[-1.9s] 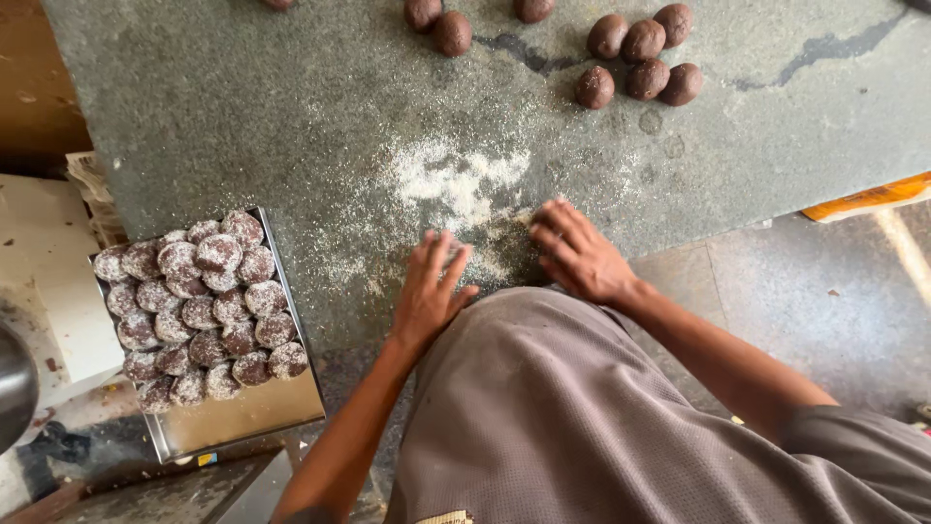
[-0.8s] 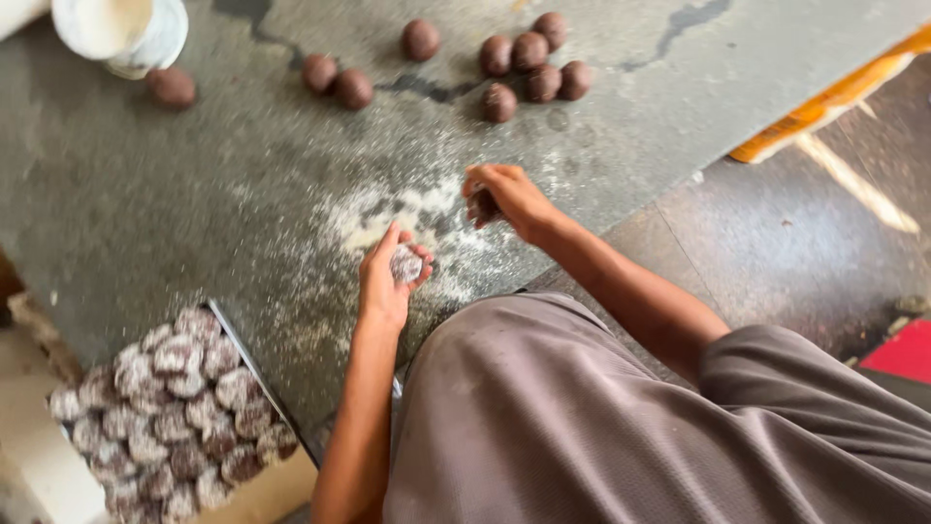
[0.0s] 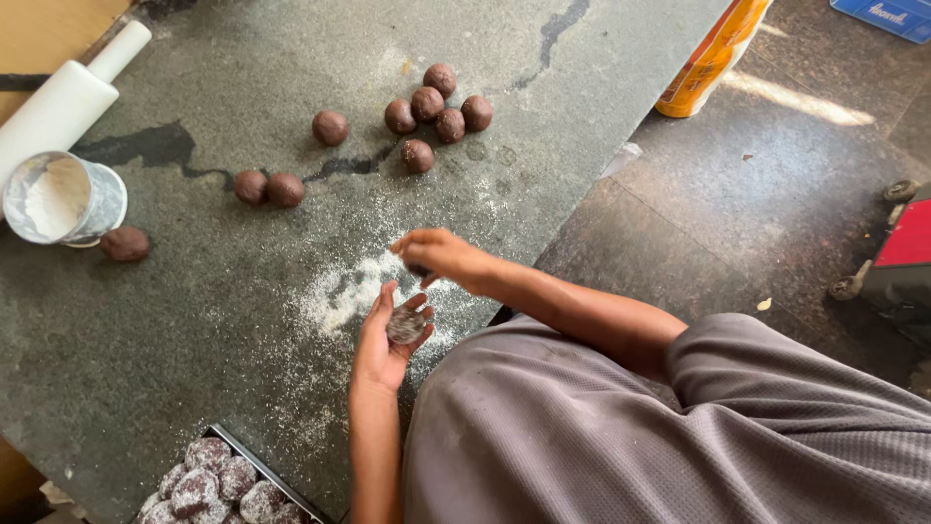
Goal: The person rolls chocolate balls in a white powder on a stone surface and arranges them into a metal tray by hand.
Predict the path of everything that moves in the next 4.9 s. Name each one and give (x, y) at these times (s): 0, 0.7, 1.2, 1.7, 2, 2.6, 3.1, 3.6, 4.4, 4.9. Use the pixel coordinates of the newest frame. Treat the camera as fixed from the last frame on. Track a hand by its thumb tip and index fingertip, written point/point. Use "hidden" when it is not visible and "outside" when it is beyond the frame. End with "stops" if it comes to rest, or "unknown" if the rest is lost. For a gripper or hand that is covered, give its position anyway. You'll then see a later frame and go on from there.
chocolate ball: (404, 326) (377, 342) (338, 337) (353, 315) (255, 432) outside hidden hidden hidden hidden
chocolate ball: (419, 266) (358, 315) (313, 318) (326, 300) (213, 431) hidden hidden hidden hidden hidden
chocolate ball: (416, 156) (416, 156) (416, 156) (416, 156) (416, 156) (416, 156) (416, 156) (416, 156) (416, 156) (430, 84)
left hand: (382, 294)/(396, 285) (319, 314)/(368, 298) (272, 321)/(316, 304) (293, 308)/(333, 288) (175, 459)/(205, 424) outside/(135, 520) (126, 468)/(116, 462) (350, 303)/(317, 286) (333, 314)/(297, 322) (330, 307)/(296, 315)
right hand: (405, 253)/(391, 249) (384, 251)/(393, 262) (395, 335)/(388, 313) (408, 344)/(365, 321) (421, 313)/(408, 292) (393, 313)/(384, 291) (408, 278)/(400, 259) (439, 117)/(443, 71) (434, 125)/(442, 85) (428, 106)/(424, 65)

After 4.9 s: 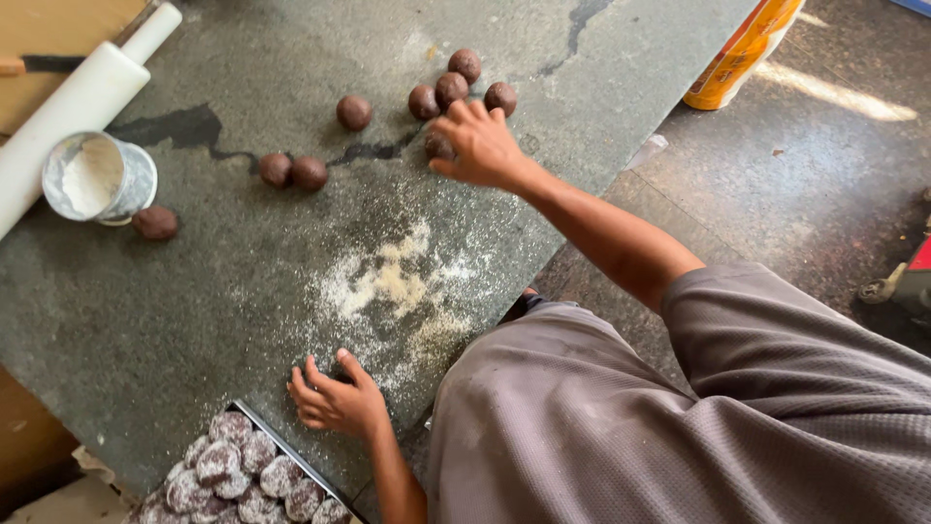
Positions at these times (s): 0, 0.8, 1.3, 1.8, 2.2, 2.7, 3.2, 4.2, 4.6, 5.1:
chocolate ball: (438, 144) (457, 154) (457, 154) (457, 154) (457, 154) (457, 154) (457, 154) (403, 309) hidden hidden
left hand: (341, 352)/(309, 358) (352, 348)/(321, 353) (352, 347)/(322, 353) (348, 340)/(321, 345) (414, 266)/(388, 251) (407, 258)/(390, 249) (373, 282)/(359, 273) (420, 328)/(384, 306) (385, 302)/(357, 272) (440, 364)/(410, 329)
right hand: (437, 161)/(433, 120) (458, 142)/(460, 108) (461, 121)/(462, 100) (593, 70)/(588, 56) (579, 156)/(581, 137) (582, 159)/(583, 142) (504, 167)/(508, 131) (427, 312)/(390, 299) (395, 304)/(371, 276) (458, 361)/(428, 334)

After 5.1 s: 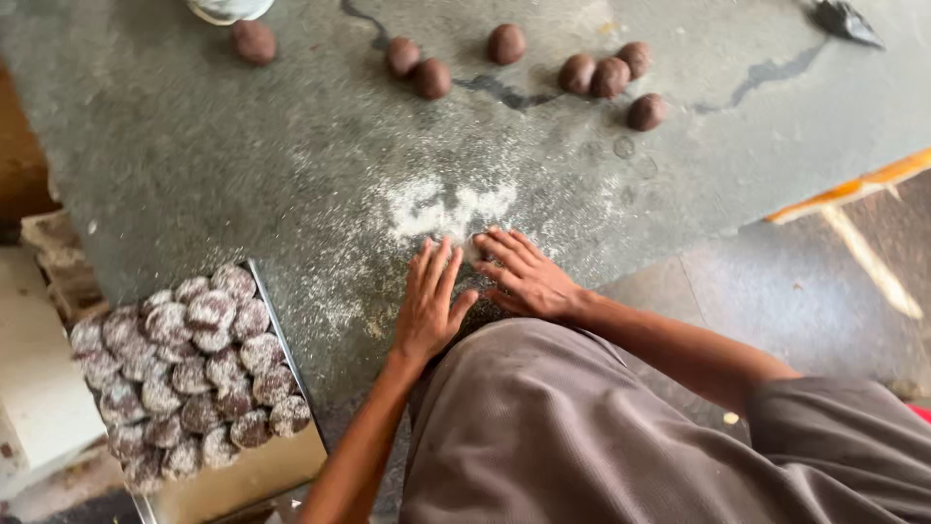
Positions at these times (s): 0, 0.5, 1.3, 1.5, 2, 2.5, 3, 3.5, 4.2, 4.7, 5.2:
chocolate ball: hidden hidden (446, 247) (451, 256) (464, 279) (427, 254) (407, 214) (484, 227) (305, 362) hidden hidden
chocolate ball: hidden (503, 183) (538, 220) (530, 227) (511, 244) hidden hidden hidden (465, 263) (200, 378) hidden
left hand: (471, 291)/(454, 245) (430, 188)/(406, 152) (460, 266)/(447, 235) (509, 240)/(488, 203) (485, 307)/(472, 272) (456, 260)/(432, 241) (426, 212)/(410, 198) (502, 230)/(485, 214) (323, 346)/(288, 347) (104, 423)/(102, 409) (148, 374)/(131, 370)
right hand: (485, 298)/(470, 258) (511, 191)/(495, 155) (549, 263)/(537, 221) (508, 256)/(498, 217) (517, 281)/(504, 248) (544, 221)/(545, 199) (545, 183)/(551, 152) (540, 217)/(540, 191) (466, 278)/(447, 243) (225, 388)/(178, 375) (362, 266)/(348, 238)

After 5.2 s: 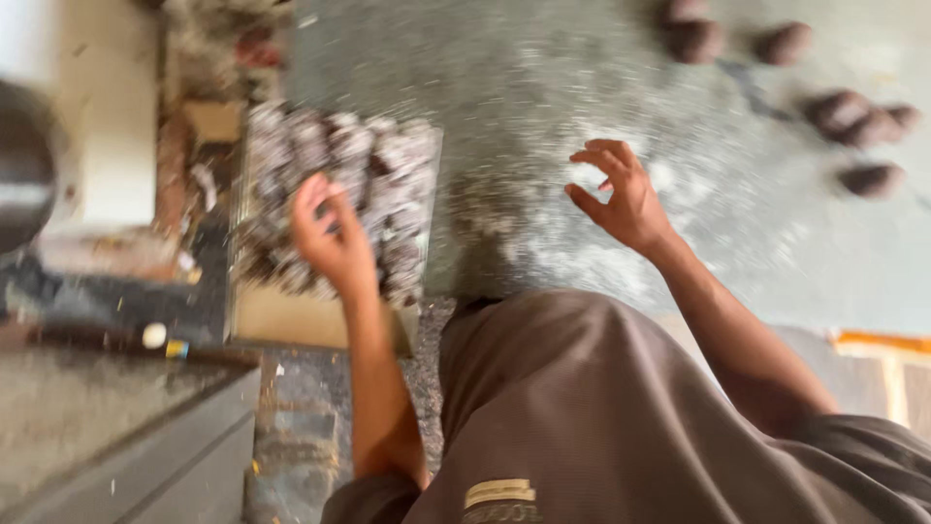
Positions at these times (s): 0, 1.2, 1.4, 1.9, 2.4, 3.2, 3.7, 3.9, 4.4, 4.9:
chocolate ball: (684, 7) (668, 9) (683, 65) (662, 208) (624, 230) (585, 224) (582, 217) (595, 210) (618, 194) (813, 156)
chocolate ball: (694, 41) (643, 55) (641, 82) (636, 152) (630, 227) (595, 245) (586, 240) (591, 240) (602, 242) (614, 243)
chocolate ball: (846, 137) (846, 137) (860, 128) (874, 120) (864, 133) (911, 154) (911, 154) (911, 154) (901, 174) outside
left hand: (334, 185)/(315, 175) (676, 20)/outside (663, 86)/(671, 41) (746, 232)/(724, 179) (673, 271)/(655, 229) (606, 248)/(558, 221) (595, 248)/(570, 216) (618, 235)/(584, 194) (619, 225)/(578, 193) (620, 274)/(592, 230)
right hand: (567, 187)/(571, 156) (816, 151)/(865, 111) (832, 151)/(876, 119) (822, 142)/(874, 111) (788, 155)/(840, 122) (618, 260)/(596, 224) (609, 199)/(640, 157) (711, 127)/(750, 79) (794, 170)/(825, 145) (808, 175)/(842, 157)

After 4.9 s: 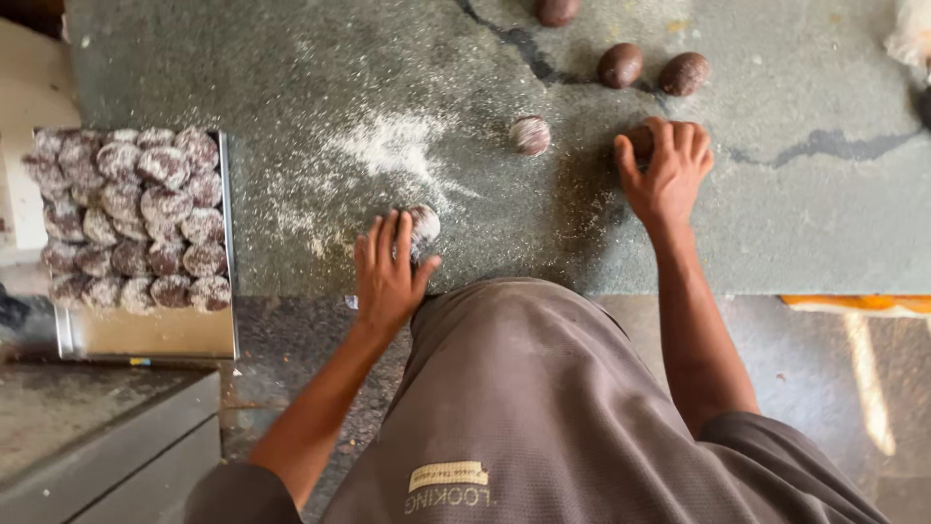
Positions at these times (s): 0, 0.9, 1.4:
chocolate ball: (422, 223) (454, 101) hidden
chocolate ball: (640, 143) (460, 202) (293, 173)
left hand: (436, 255)/(406, 210) (346, 170)/(332, 159) (327, 190)/(309, 182)
right hand: (618, 141)/(649, 121) (482, 232)/(477, 191) (376, 108)/(372, 73)

